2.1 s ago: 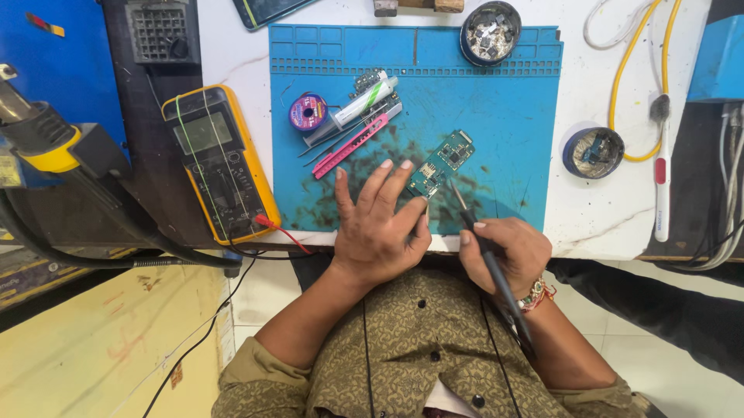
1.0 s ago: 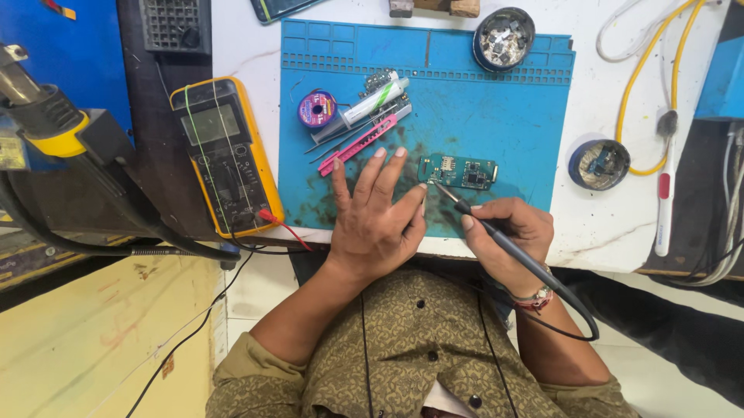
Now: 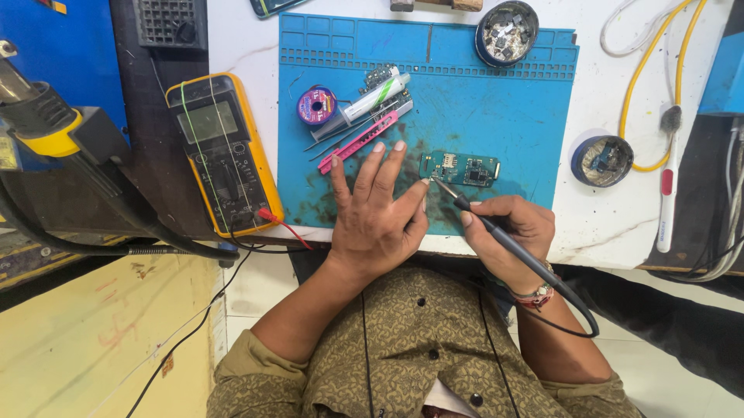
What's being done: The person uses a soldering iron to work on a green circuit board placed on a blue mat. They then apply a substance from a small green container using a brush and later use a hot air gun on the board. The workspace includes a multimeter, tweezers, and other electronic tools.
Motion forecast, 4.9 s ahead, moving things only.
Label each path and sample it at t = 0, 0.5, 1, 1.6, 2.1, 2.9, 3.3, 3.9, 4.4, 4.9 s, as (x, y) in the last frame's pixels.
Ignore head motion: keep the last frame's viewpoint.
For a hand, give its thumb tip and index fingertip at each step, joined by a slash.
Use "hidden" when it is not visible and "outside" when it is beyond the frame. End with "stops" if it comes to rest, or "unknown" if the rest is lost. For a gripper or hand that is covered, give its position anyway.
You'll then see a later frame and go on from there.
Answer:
soldering iron with dark handle: (496, 233) (497, 232) (500, 234) (502, 233) (510, 232) (489, 214) stops
left hand: (422, 202)/(423, 184) (423, 203)/(423, 184) (422, 202)/(423, 184) (420, 203)/(423, 184) (420, 204)/(423, 184) (420, 208)/(419, 185) (420, 211)/(419, 187) (442, 350)/(451, 269) outside (465, 413)/(548, 406)
right hand: (468, 214)/(475, 209) (469, 214)/(478, 209) (471, 213)/(480, 210) (473, 212)/(480, 209) (486, 210)/(493, 205) (462, 190)/(472, 167) (469, 187)/(477, 168) (470, 188)/(483, 164) stops

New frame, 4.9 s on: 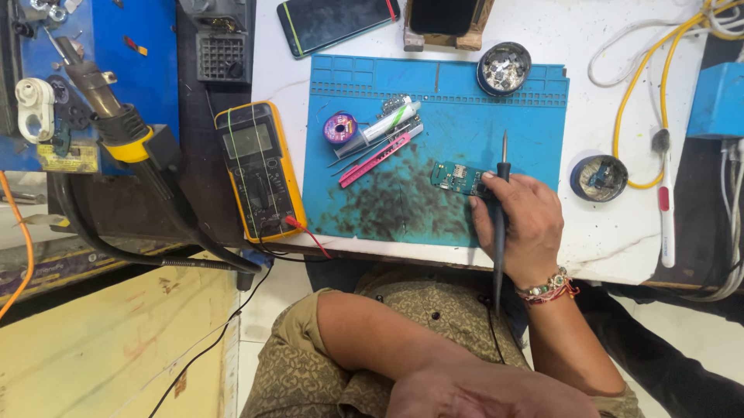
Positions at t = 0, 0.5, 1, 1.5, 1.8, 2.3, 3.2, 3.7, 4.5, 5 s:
soldering iron with dark handle: (500, 219) (500, 219) (499, 219) (501, 221) (497, 219) (492, 230) (508, 238) (488, 254) stops
left hand: (475, 412)/(558, 411) outside (509, 292)/(500, 280) (334, 25)/(317, 3) (446, 181)/(423, 190) (440, 213)/(435, 190) (438, 218)/(432, 175) stops
right hand: (476, 199)/(488, 176) (476, 199)/(488, 176) (476, 202)/(488, 177) (478, 200)/(489, 178) (478, 199)/(489, 175) (469, 213)/(482, 185) (483, 224)/(505, 195) (463, 228)/(476, 219) stops

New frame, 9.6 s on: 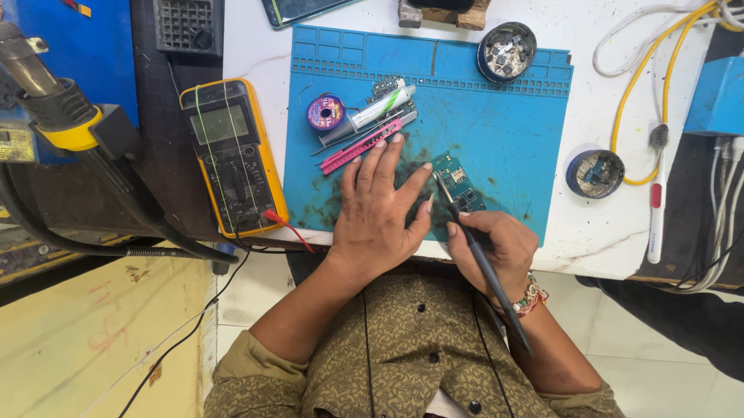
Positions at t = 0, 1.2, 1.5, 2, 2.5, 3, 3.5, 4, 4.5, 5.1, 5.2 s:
green circuit board: (458, 186) (458, 186) (458, 186) (455, 189) (456, 195) (448, 179) (442, 164) stops
soldering iron with dark handle: (477, 251) (475, 248) (481, 251) (482, 238) (469, 244) (476, 218) (489, 262) (483, 261) (484, 257) (487, 267) (488, 261)
left hand: (427, 206)/(426, 165) (426, 206)/(424, 165) (426, 206)/(424, 164) (429, 210)/(420, 163) (420, 215)/(429, 162) (422, 218)/(429, 179) (419, 203)/(420, 170) (426, 218)/(424, 202) stops
right hand: (453, 224)/(466, 218) (449, 222)/(463, 215) (457, 221)/(471, 212) (455, 213)/(479, 184) (467, 224)/(455, 191) (474, 187)/(479, 161) (470, 234)/(484, 223) (458, 236)/(473, 231) (459, 234)/(473, 229) (460, 237)/(474, 231) (464, 232)/(477, 226)

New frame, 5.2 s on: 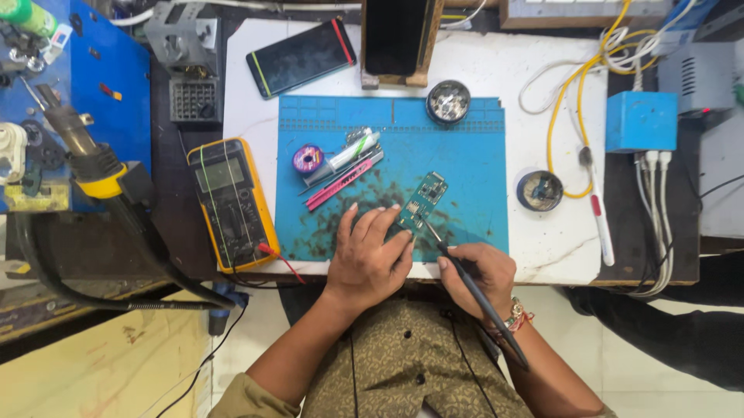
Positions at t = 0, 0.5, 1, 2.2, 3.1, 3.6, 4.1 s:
green circuit board: (421, 203) (421, 203) (407, 203) stops
soldering iron with dark handle: (468, 283) (460, 275) (447, 247) (478, 269) stops
left hand: (410, 250)/(406, 236) (409, 249)/(402, 217) (415, 264)/(419, 227) (419, 251)/(414, 226) stops
right hand: (444, 260)/(454, 253) (439, 247)/(445, 229) (424, 222)/(427, 197) (452, 247)/(459, 240) stops

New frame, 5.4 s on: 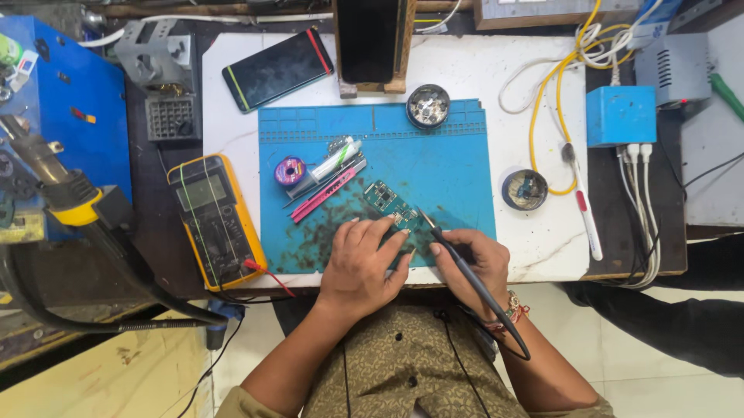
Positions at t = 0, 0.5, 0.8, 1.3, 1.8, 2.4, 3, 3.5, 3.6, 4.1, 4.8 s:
soldering iron with dark handle: (467, 272) (479, 268) (476, 255) (474, 263) (469, 273) (463, 270) (462, 269) (461, 268) (461, 268) (460, 267) (473, 268)
left hand: (407, 257)/(403, 231) (411, 267)/(386, 225) (388, 271)/(335, 221) (409, 240)/(394, 195) (406, 239)/(396, 198) (407, 238)/(397, 200) (408, 238)/(396, 200) (408, 238)/(398, 201) (408, 238)/(398, 201) (409, 238)/(397, 201) (412, 237)/(388, 193)
right hand: (437, 244)/(446, 233) (451, 244)/(451, 226) (462, 249)/(453, 212) (451, 240)/(454, 228) (441, 251)/(448, 244) (437, 251)/(444, 243) (436, 250)/(444, 242) (436, 250)/(443, 241) (436, 250)/(442, 241) (435, 250)/(443, 241) (447, 242)/(455, 233)

